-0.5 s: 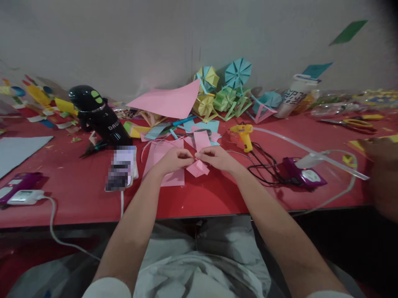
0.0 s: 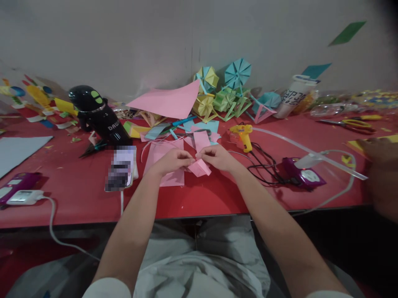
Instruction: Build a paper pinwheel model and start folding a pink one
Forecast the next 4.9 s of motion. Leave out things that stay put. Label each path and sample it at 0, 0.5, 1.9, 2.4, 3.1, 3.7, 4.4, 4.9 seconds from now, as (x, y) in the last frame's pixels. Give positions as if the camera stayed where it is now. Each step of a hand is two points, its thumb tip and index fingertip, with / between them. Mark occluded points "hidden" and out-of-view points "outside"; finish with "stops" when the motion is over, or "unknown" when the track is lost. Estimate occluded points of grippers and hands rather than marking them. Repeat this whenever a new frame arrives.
small folded pink paper: (199, 167) (201, 155) (197, 151) (195, 151) stops
left hand: (196, 162)/(195, 164) (198, 155)/(198, 151) (196, 149)/(196, 146) (196, 148)/(195, 151) (194, 149)/(196, 151) (191, 147)/(188, 144) (192, 149)/(192, 145) (194, 147)/(193, 146)
right hand: (196, 156)/(200, 162) (202, 144)/(203, 151) (198, 149)/(198, 151) (197, 150)/(197, 147) (196, 150)/(197, 149) (198, 148)/(199, 149) (198, 150)/(200, 141) (194, 151)/(199, 155)

